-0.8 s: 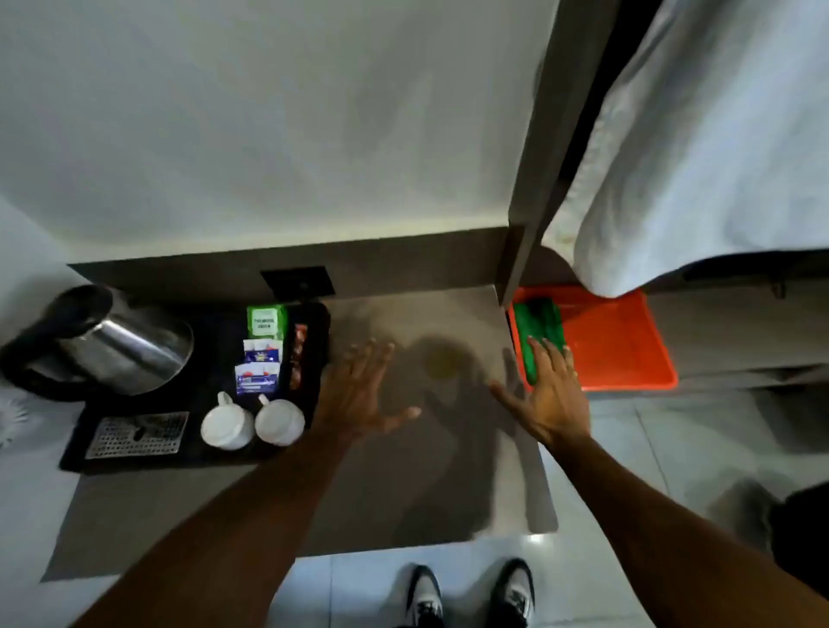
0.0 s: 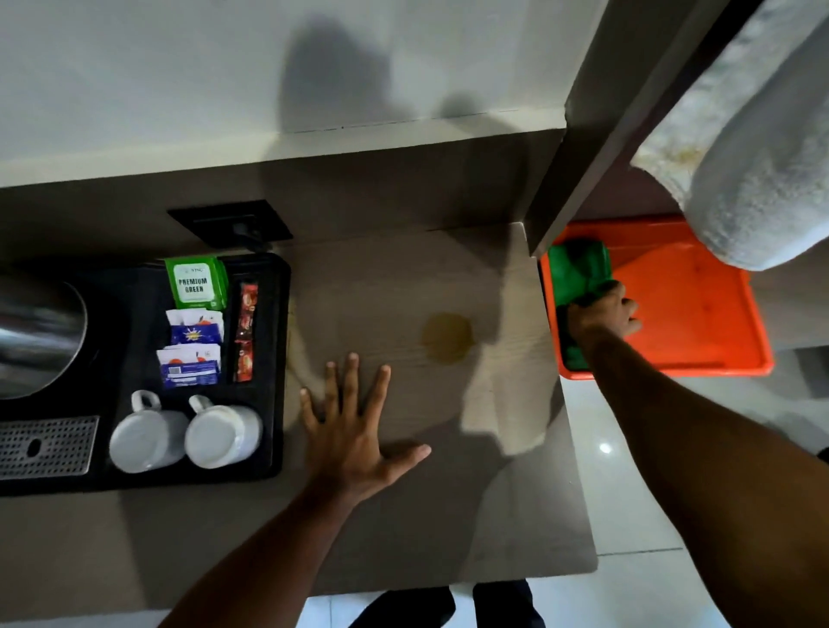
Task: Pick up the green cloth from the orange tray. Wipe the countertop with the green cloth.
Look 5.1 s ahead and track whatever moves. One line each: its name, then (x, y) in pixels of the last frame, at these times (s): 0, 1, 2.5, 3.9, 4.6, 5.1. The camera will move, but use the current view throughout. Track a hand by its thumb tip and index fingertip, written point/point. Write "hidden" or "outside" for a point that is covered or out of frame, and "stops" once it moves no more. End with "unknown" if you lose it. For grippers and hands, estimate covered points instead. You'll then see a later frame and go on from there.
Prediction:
green cloth: (580, 287) (506, 289) (457, 251) (485, 373) (452, 276) (471, 536)
left hand: (427, 445)/(384, 367) (425, 444)/(382, 367) (421, 446)/(382, 368) (413, 443)/(378, 370) (368, 418)/(348, 368) (368, 423)/(349, 369)
right hand: (572, 309)/(609, 292) (494, 335)/(490, 315) (425, 275)/(433, 242) (452, 405)/(455, 364) (410, 295)/(416, 262) (428, 585)/(441, 516)

